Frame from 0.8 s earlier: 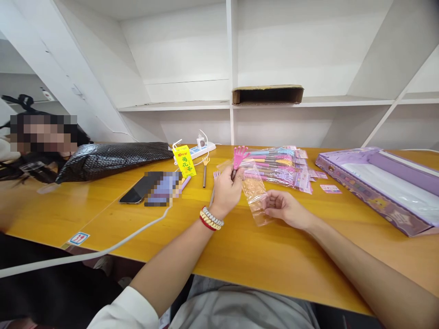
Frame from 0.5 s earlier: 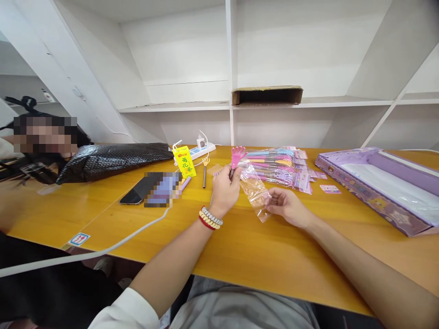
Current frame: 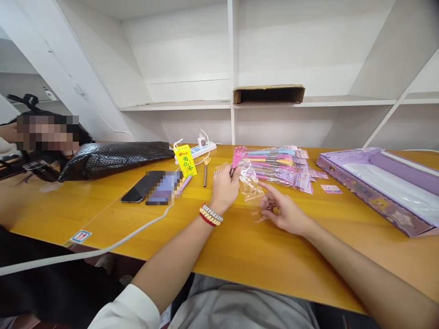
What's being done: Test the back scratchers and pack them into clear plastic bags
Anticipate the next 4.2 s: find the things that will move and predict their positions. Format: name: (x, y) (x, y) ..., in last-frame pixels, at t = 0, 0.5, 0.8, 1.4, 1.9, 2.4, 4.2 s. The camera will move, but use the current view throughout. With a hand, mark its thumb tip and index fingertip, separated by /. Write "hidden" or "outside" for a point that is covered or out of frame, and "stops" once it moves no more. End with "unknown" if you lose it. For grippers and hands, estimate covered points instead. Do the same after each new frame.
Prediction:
pink back scratcher: (233, 170) (238, 174) (255, 191) (248, 181) (248, 184) (239, 181) (223, 174)
clear plastic bag: (252, 190) (260, 189) (261, 193) (260, 194) (261, 185) (274, 217) (284, 187)
left hand: (241, 169)/(238, 177) (247, 173)/(246, 174) (267, 197)/(266, 188) (262, 192)/(252, 172) (263, 194)/(253, 170) (257, 180)/(253, 173) (234, 168)/(233, 168)
right hand: (265, 213)/(258, 188) (266, 202)/(263, 197) (266, 201)/(264, 192) (266, 203)/(264, 185) (266, 206)/(269, 175) (272, 213)/(261, 190) (285, 182)/(297, 175)

